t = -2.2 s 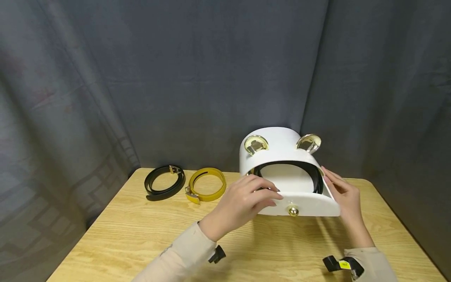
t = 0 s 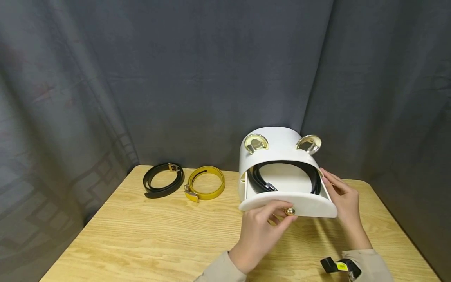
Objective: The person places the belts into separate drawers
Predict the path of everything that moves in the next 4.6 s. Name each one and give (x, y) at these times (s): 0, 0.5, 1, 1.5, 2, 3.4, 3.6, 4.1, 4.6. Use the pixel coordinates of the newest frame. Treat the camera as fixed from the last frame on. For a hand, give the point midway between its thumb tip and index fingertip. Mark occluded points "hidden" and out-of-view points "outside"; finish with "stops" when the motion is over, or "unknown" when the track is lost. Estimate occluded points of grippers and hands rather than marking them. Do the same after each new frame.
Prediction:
white semicircular drawer with gold knob: (288, 198) (288, 195) (287, 192) (286, 188) (284, 182) (281, 173) stops
left hand: (299, 214) (298, 209) (296, 204) (295, 197) (294, 190) (289, 178) stops

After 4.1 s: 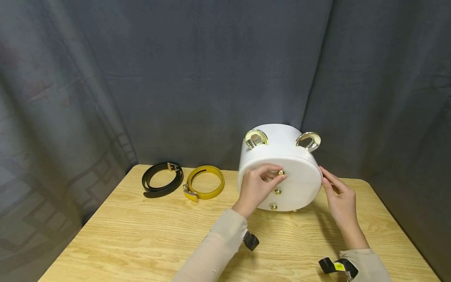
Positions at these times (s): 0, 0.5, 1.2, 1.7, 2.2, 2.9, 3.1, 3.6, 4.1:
left hand: (288, 174) (288, 173) (286, 178) (280, 193) (275, 195) (282, 193) stops

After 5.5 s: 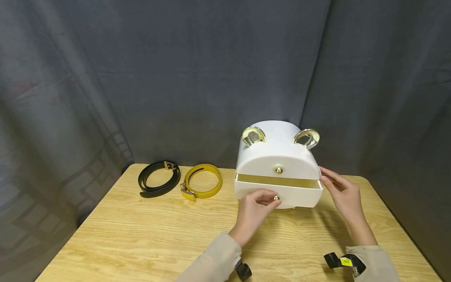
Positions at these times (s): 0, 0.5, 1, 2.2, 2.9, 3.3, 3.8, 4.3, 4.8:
white rectangular drawer with metal knob: (278, 193) (279, 193) (279, 195) (281, 200) (282, 203) (283, 205) stops
left hand: (284, 201) (284, 205) (285, 209) (289, 219) (289, 226) (290, 232) (290, 234) (291, 235) (287, 234)

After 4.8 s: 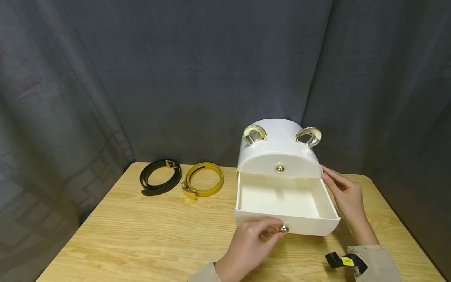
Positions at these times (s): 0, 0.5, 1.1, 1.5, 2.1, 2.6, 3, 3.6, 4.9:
coiled yellow belt: (204, 179) (204, 179) (204, 179) (204, 179) (204, 179) (204, 179) (205, 179) (201, 180) (193, 173)
left hand: (288, 233) (264, 245) (224, 237) (212, 218) (201, 196) (199, 194) (196, 194) (199, 198) (198, 191)

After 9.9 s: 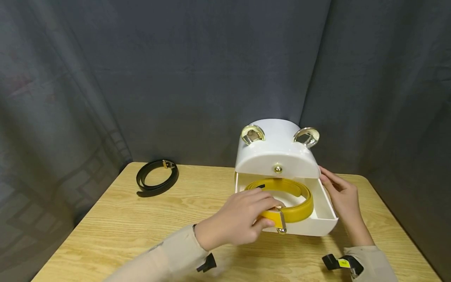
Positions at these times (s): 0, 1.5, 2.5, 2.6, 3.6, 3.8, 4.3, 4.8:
left hand: (283, 218) (296, 203) (295, 213) (293, 214) (300, 210) (301, 210) (303, 224) (302, 244)

